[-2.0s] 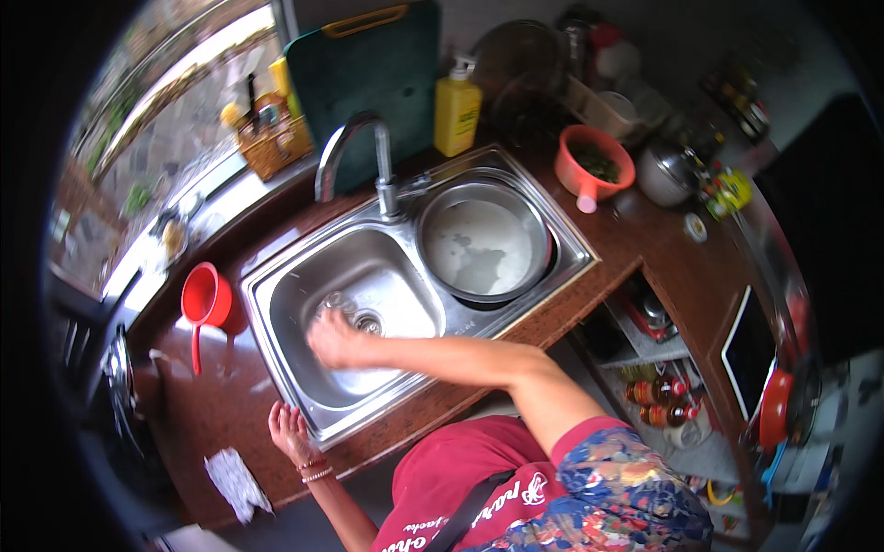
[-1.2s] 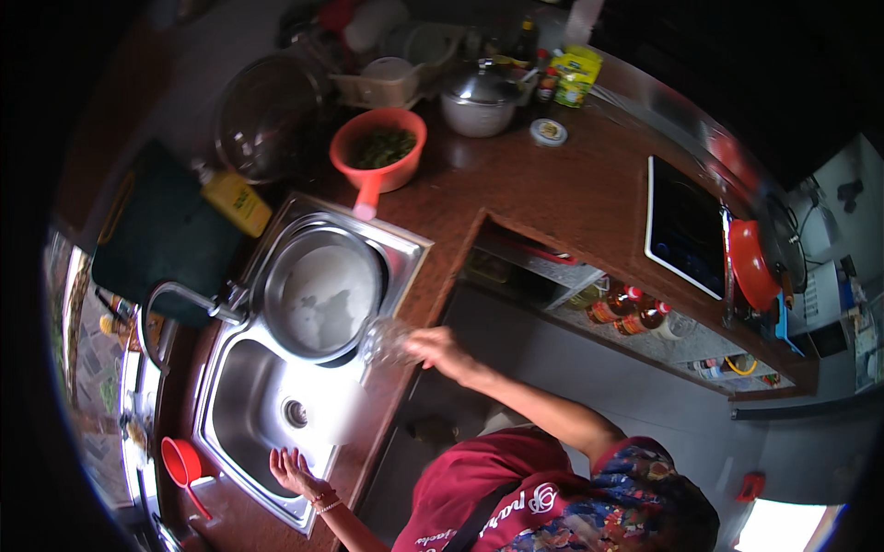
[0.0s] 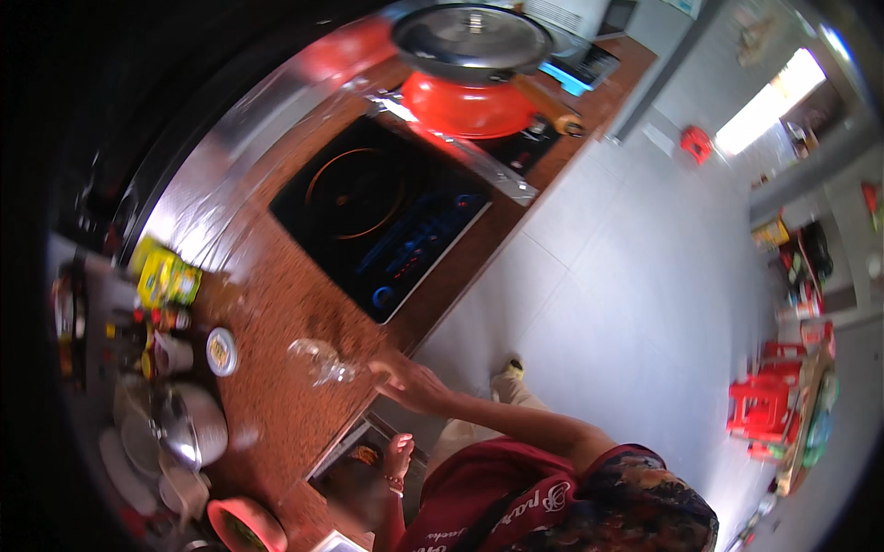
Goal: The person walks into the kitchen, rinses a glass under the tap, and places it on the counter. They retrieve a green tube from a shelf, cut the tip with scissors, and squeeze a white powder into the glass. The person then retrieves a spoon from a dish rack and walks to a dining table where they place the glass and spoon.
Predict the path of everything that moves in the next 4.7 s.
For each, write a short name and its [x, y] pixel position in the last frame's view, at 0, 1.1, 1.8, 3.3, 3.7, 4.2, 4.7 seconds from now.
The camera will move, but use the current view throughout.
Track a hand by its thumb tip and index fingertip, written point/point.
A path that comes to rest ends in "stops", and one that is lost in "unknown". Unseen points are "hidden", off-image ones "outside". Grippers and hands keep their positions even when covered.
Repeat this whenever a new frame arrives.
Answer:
left hand: [413, 443]/[407, 436] [580, 255]/[570, 268] [630, 159]/[626, 166] [583, 66]/[587, 60] [587, 61]/[583, 60] [613, 69]/[612, 67] [668, 104]/[667, 105]
right hand: [385, 386]/[382, 367] [654, 355]/[639, 364] [692, 248]/[689, 253] [664, 212]/[663, 210] [663, 214]/[663, 213] [668, 219]/[667, 219] [686, 206]/[683, 208]

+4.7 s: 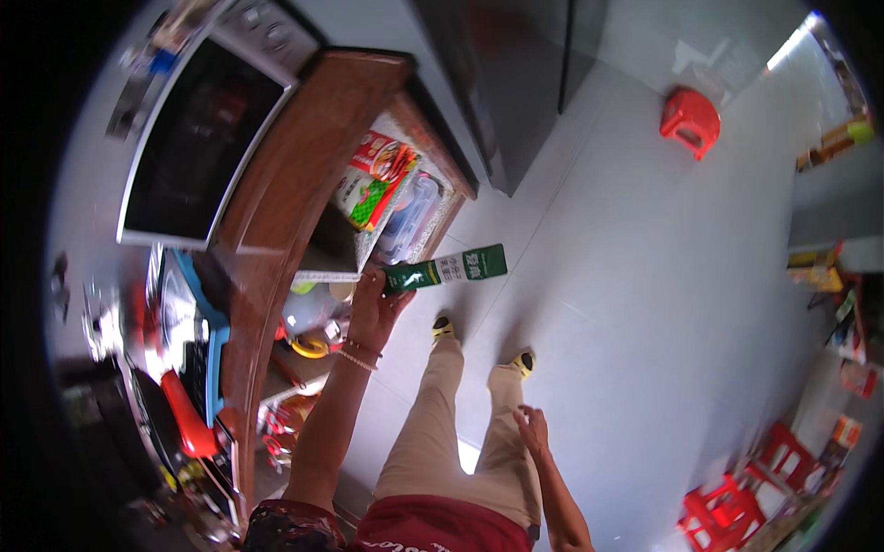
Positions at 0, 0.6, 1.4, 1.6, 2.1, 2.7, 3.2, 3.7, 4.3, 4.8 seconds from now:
green and white powder sachet: [445, 269] [297, 429] outside outside outside outside outside outside outside outside
left hand: [377, 274]/[382, 272] [294, 457]/[296, 450] outside outside outside outside outside outside outside outside
right hand: [514, 414]/[520, 404] [276, 388]/[294, 394] [259, 539]/[267, 539] [260, 545]/[268, 545] outside outside outside outside outside outside

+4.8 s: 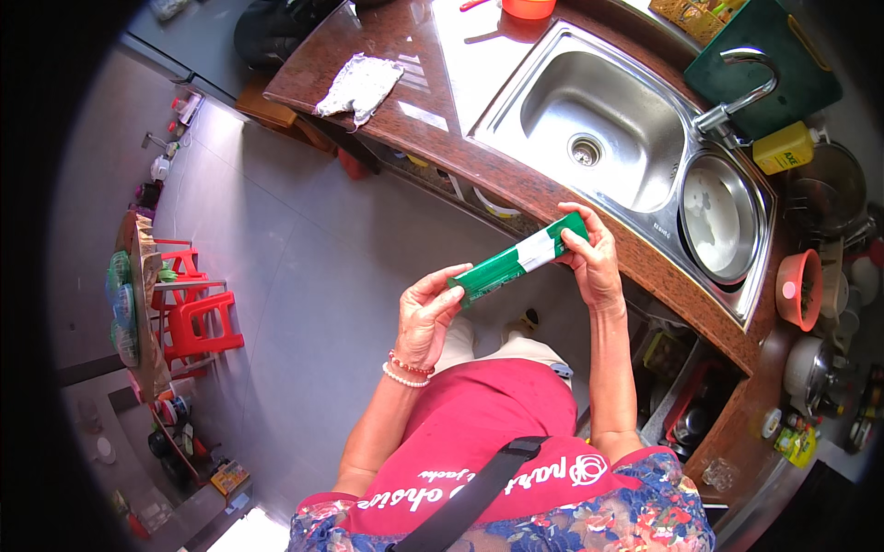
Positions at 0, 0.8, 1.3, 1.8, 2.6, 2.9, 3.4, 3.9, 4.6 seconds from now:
green and white powder sachet: [519, 259] [518, 263] [515, 270] [513, 272] [434, 273] [373, 272] [394, 180] [456, 100] [473, 89]
left hand: [461, 292]/[464, 268] [460, 296]/[450, 286] [465, 308]/[457, 303] [469, 319]/[466, 324] [390, 333]/[396, 330] [347, 293]/[357, 273] [387, 203]/[396, 203] [437, 107]/[449, 118] [449, 111]/[457, 111]
right hand: [567, 232]/[564, 208] [564, 236]/[564, 222] [563, 239]/[563, 227] [562, 236]/[566, 227] [484, 222]/[482, 219] [411, 219]/[411, 216] [423, 126]/[418, 114] [464, 80]/[457, 97] [487, 75]/[474, 86]

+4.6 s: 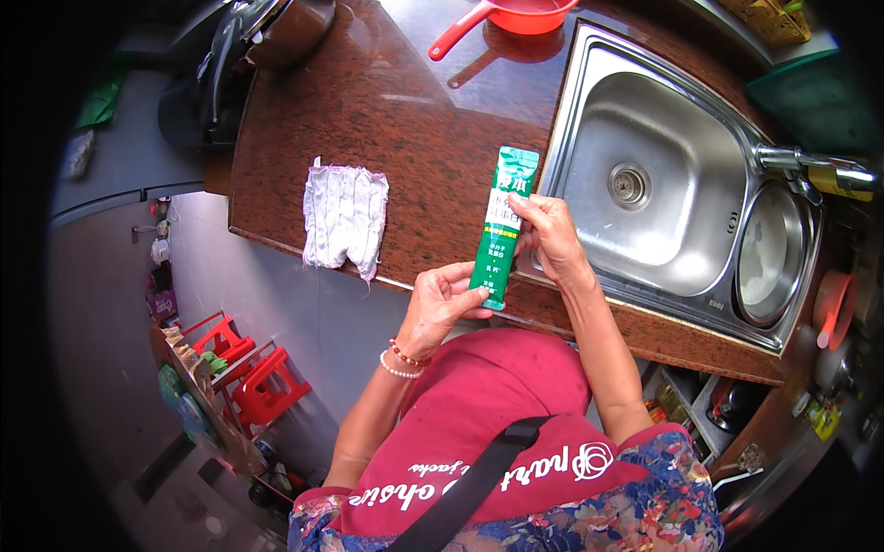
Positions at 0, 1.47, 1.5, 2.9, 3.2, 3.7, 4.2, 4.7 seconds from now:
left hand: [487, 293]/[491, 266] [491, 294]/[490, 258] [491, 294]/[490, 258] [480, 291]/[481, 249] [486, 299]/[487, 259] [468, 292]/[483, 247] [504, 301]/[472, 248] [491, 293]/[466, 248]
right hand: [515, 195]/[500, 211] [529, 180]/[508, 186] [527, 182]/[509, 185] [512, 192]/[517, 192] [522, 190]/[518, 204] [524, 191]/[526, 176] [546, 198]/[522, 172] [541, 202]/[513, 176]

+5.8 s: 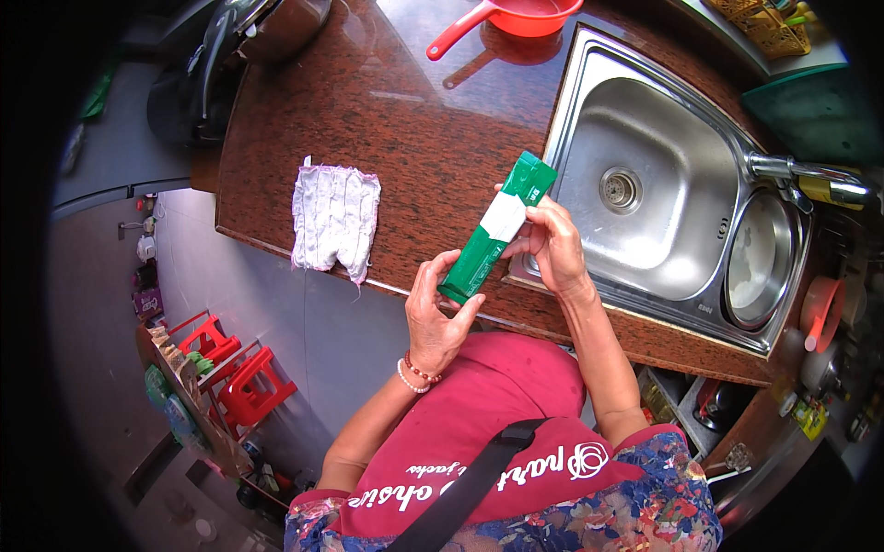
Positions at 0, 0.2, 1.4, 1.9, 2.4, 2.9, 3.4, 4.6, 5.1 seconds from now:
green and white powder sachet: [497, 228] [498, 230] [500, 245] [502, 246] [503, 247] [502, 258] [502, 271] [341, 314] [374, 367]
left hand: [481, 298]/[455, 254] [478, 298]/[455, 253] [465, 296]/[439, 257] [465, 294]/[440, 265] [465, 295]/[440, 272] [459, 294]/[444, 284] [456, 305]/[442, 304] [350, 388]/[348, 383] [377, 370]/[375, 360]
right hand: [533, 208]/[505, 187] [535, 211]/[509, 196] [543, 241]/[522, 239] [543, 238]/[525, 235] [541, 241]/[525, 230] [540, 245]/[525, 233] [537, 253]/[518, 242] [346, 316]/[338, 308] [334, 313]/[345, 308]

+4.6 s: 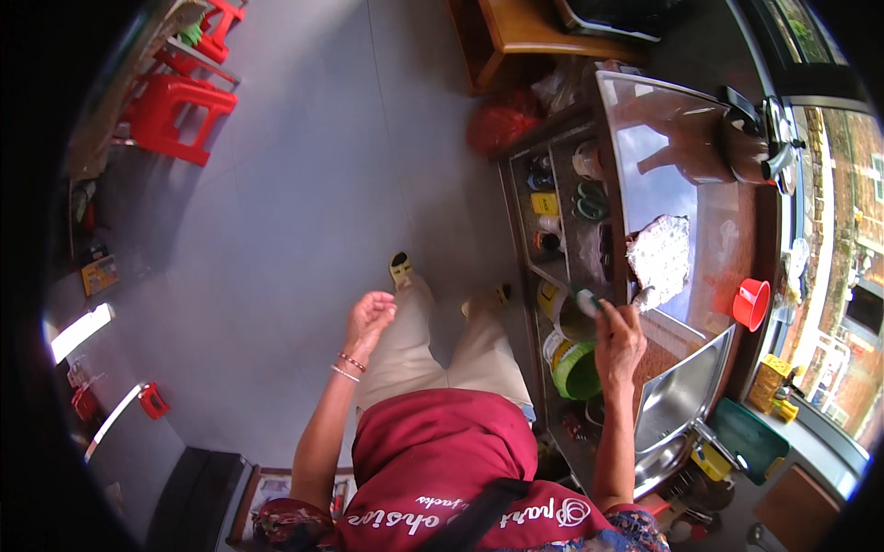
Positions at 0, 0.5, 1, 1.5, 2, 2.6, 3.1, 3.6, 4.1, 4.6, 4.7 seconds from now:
green and white powder sachet: [590, 304] [461, 325] [453, 295] [454, 278] [560, 330] [662, 416] [681, 414] [697, 381] [688, 344] [725, 383] [733, 401]
scissors with mint-green handles: [591, 201] [591, 201] [592, 206] [575, 247] [573, 400] [640, 449] [662, 445] [685, 411] [686, 373] [650, 365] [653, 370]
left hand: [395, 309]/[393, 298] [466, 333]/[472, 322] [461, 299]/[469, 306] [434, 250]/[474, 282] [575, 293]/[578, 331] [678, 409]/[662, 411] [691, 409]/[682, 412] [709, 376]/[698, 382] [703, 340]/[689, 345] [715, 401]/[724, 392] [725, 418]/[732, 408]
right hand: [603, 317]/[604, 305] [511, 255]/[502, 252] [591, 195]/[599, 202] [572, 245]/[575, 243] [552, 417]/[554, 412] [629, 470]/[636, 448] [655, 459]/[656, 450] [676, 425]/[680, 422] [681, 390]/[681, 385] [641, 370]/[663, 368] [639, 369]/[664, 365]

